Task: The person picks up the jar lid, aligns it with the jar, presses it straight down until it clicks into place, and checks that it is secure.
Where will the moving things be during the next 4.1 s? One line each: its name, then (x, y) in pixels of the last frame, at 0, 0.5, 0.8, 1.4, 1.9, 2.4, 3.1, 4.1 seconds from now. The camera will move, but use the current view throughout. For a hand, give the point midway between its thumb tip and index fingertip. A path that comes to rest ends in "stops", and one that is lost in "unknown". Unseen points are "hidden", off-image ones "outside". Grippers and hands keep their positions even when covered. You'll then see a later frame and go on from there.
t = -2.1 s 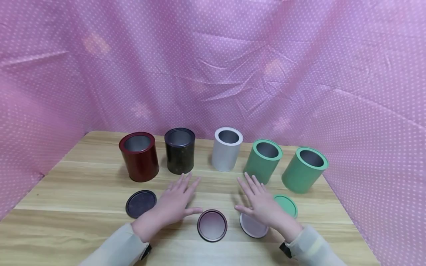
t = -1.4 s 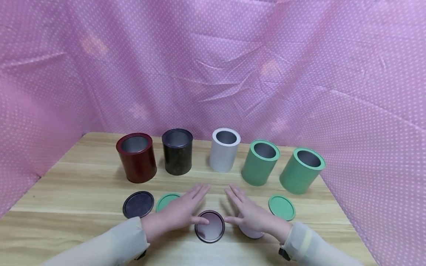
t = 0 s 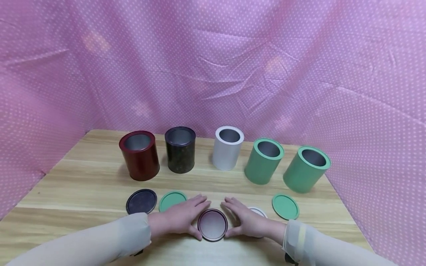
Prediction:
dark red round jar lid: (213, 225) (213, 225) (213, 225) (213, 225) (213, 225) (212, 225) (212, 217) (204, 196)

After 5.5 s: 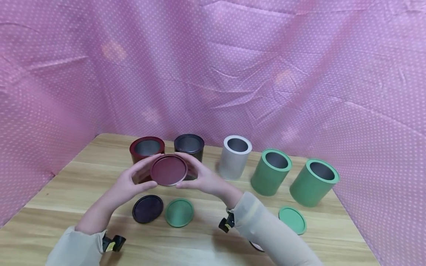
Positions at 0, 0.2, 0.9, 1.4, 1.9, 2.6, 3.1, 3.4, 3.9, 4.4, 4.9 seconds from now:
dark red round jar lid: (168, 170) (163, 167) (149, 154) (149, 148) (149, 143) (149, 139) (147, 141) (147, 144) (147, 144) (148, 146) (147, 148)
left hand: (157, 168) (150, 165) (137, 153) (136, 147) (137, 142) (136, 138) (134, 141) (133, 143) (135, 143) (134, 145) (134, 147)
right hand: (172, 169) (167, 165) (154, 151) (151, 147) (152, 142) (152, 139) (150, 142) (149, 143) (150, 143) (150, 145) (150, 147)

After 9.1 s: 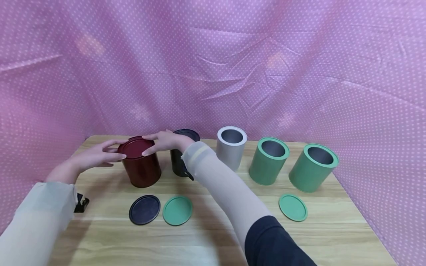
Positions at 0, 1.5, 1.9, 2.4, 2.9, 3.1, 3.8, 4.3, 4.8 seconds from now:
left hand: (124, 150) (114, 152) (117, 159) (116, 166) (112, 172) (112, 174) (124, 187) (129, 195) (135, 199)
right hand: (140, 145) (138, 148) (140, 155) (143, 163) (149, 169) (150, 174) (152, 193) (149, 197) (151, 199)

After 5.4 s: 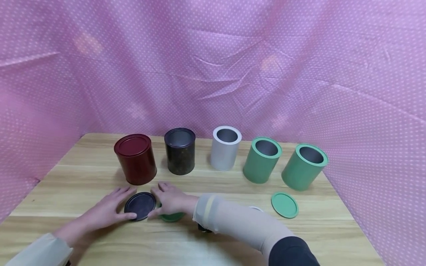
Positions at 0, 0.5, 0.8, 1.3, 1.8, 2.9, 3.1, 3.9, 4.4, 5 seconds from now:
black round jar lid: (140, 206) (140, 206) (140, 206) (140, 202) (140, 203) (140, 200) (140, 199) (139, 195) stops
left hand: (134, 202) (134, 200) (134, 202) (132, 204) (132, 205) (132, 201) (132, 200) (133, 194) (131, 191) (129, 192)
right hand: (146, 202) (149, 198) (148, 199) (145, 201) (145, 202) (145, 198) (144, 197) (144, 193) (143, 189) (143, 189)

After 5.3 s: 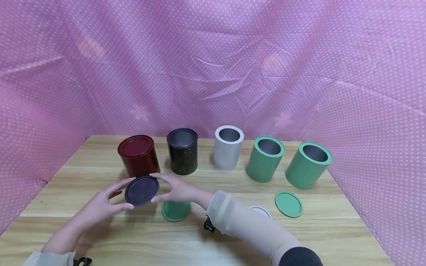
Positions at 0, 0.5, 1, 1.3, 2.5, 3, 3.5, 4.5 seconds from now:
black round jar lid: (142, 190) (141, 186) (148, 178) (152, 172) (169, 160) (174, 153) (180, 146) (183, 134)
left hand: (133, 190) (131, 187) (137, 178) (141, 172) (159, 160) (163, 154) (168, 146) (174, 134)
right hand: (148, 187) (148, 183) (155, 174) (159, 168) (176, 157) (181, 151) (186, 144) (188, 133)

